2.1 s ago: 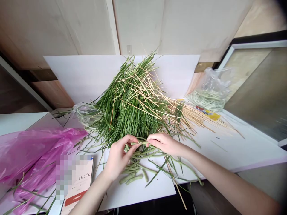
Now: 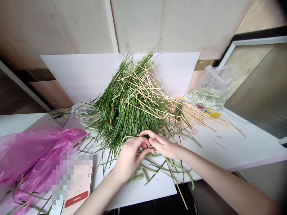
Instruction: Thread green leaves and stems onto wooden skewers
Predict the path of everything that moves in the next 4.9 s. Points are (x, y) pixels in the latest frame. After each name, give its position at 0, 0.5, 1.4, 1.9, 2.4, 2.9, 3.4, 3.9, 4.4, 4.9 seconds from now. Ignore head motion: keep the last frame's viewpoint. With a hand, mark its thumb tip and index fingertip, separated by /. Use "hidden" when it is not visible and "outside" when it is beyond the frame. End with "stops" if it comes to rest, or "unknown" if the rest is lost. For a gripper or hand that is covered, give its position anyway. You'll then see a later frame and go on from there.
long pale green bean: (173, 164) (171, 158) (163, 180) (171, 165) (178, 154) (163, 150) (159, 154) (159, 159) (162, 165) (165, 152)
left hand: (153, 148)/(150, 147) (147, 149)/(148, 145) (160, 178)/(155, 199) unknown
right hand: (146, 137)/(139, 138) (151, 146)/(154, 156) (161, 179)/(170, 186) unknown

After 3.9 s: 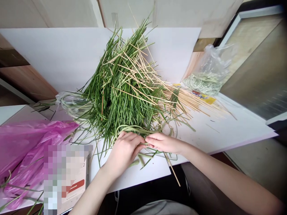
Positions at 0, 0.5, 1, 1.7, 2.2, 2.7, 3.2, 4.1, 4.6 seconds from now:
long pale green bean: (153, 146) (155, 152) (160, 139) (156, 148) (155, 152) (165, 190) (203, 144) (151, 152) (148, 153)
left hand: (146, 145)/(145, 145) (147, 149)/(142, 171) (134, 146)/(131, 140) (138, 145)/(139, 143) (150, 153)/(149, 158) (165, 198)/outside unknown
right hand: (143, 140)/(153, 147) (155, 144)/(164, 154) (152, 136)/(145, 136) (147, 141)/(150, 151) (146, 149)/(157, 157) (158, 190)/(170, 193) (176, 175)/(178, 175) (145, 146)/(141, 150) (143, 149)/(154, 156)

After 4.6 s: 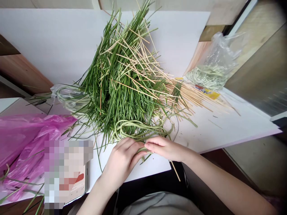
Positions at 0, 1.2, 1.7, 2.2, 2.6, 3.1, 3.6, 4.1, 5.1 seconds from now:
long pale green bean: (148, 149) (165, 143) (148, 151) (146, 149) (150, 158) (160, 146) (140, 136) hidden hidden
long pale green bean: hidden hidden hidden hidden hidden hidden hidden (135, 121) (179, 89)
left hand: (146, 152)/(145, 149) (127, 141)/(126, 141) (146, 152)/(146, 150) (145, 154)/(145, 148) (150, 157)/(148, 166) (123, 142)/(122, 151) (122, 135)/(120, 136) (117, 132)/(115, 130) (131, 126)/(132, 125)
right hand: (143, 145)/(154, 152) (163, 144)/(158, 145) (145, 141)/(138, 142) (144, 144)/(149, 152) (147, 153)/(156, 163) (157, 147)/(162, 155) (137, 134)/(138, 132) (135, 119)/(135, 121) (200, 91)/(200, 93)

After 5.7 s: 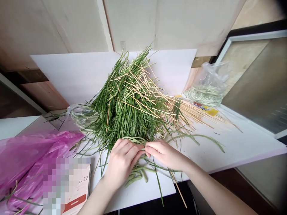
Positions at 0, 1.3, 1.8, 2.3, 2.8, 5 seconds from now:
long pale green bean: (173, 139) (171, 148) (173, 147) (171, 147) (173, 151) (186, 148)
left hand: (144, 151)/(144, 149) (142, 176)/(138, 206) (133, 160)/(132, 152) (141, 164)/(138, 165) (142, 164)/(140, 157) unknown
right hand: (145, 147)/(150, 158) (153, 181)/(154, 183) (146, 162)/(150, 165) (138, 164)/(142, 165) (145, 158)/(149, 167) (163, 153)/(160, 156)

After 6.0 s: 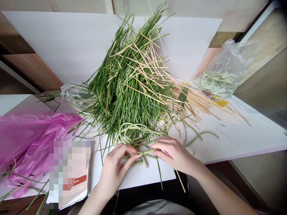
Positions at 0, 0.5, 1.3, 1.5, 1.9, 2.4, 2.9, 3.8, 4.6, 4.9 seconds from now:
long pale green bean: (182, 147) (183, 152) (189, 146) (188, 147) (184, 146) (179, 146) (179, 152) (192, 143) (180, 148) (177, 152)
left hand: (139, 155)/(136, 154) (150, 157)/(148, 159) (134, 144)/(131, 148) (135, 142)/(132, 139) (148, 147)/(146, 145) (142, 147)/(142, 147) (152, 158)/(151, 163) (139, 170)/(134, 188) (145, 148)/(144, 148) (151, 156)/(152, 148)
right hand: (151, 150)/(153, 154) (151, 153)/(158, 166) (161, 145)/(163, 147) (149, 153)/(153, 153) (143, 150)/(145, 151) (153, 145)/(154, 155) (154, 154)/(160, 166) (161, 151)/(162, 155) (152, 148)/(151, 149) (153, 148)/(158, 158)

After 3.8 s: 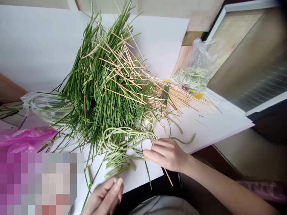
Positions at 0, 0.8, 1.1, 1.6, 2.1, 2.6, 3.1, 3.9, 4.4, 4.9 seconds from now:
long pale green bean: (173, 140) (163, 146) (161, 151) (161, 157) (162, 156) (159, 144) (150, 147) (147, 150) (146, 157) (150, 140)
left hand: (123, 179)/(120, 199) (130, 154)/(129, 154) (136, 160)/(137, 151) (137, 161)/(140, 166) (133, 172)/(125, 191) (121, 152)/(118, 143) (132, 150)/(129, 151) (135, 152)/(140, 162) (142, 163)/(139, 176) (117, 149)/(113, 147)
right hand: (145, 154)/(148, 157) (137, 152)/(137, 153) (138, 151)/(144, 161) (138, 155)/(146, 166) (144, 166)/(149, 163) (135, 158)/(136, 152) (137, 149)/(138, 154) (135, 153)/(141, 163) (142, 153)/(144, 154) (140, 142)/(138, 141)

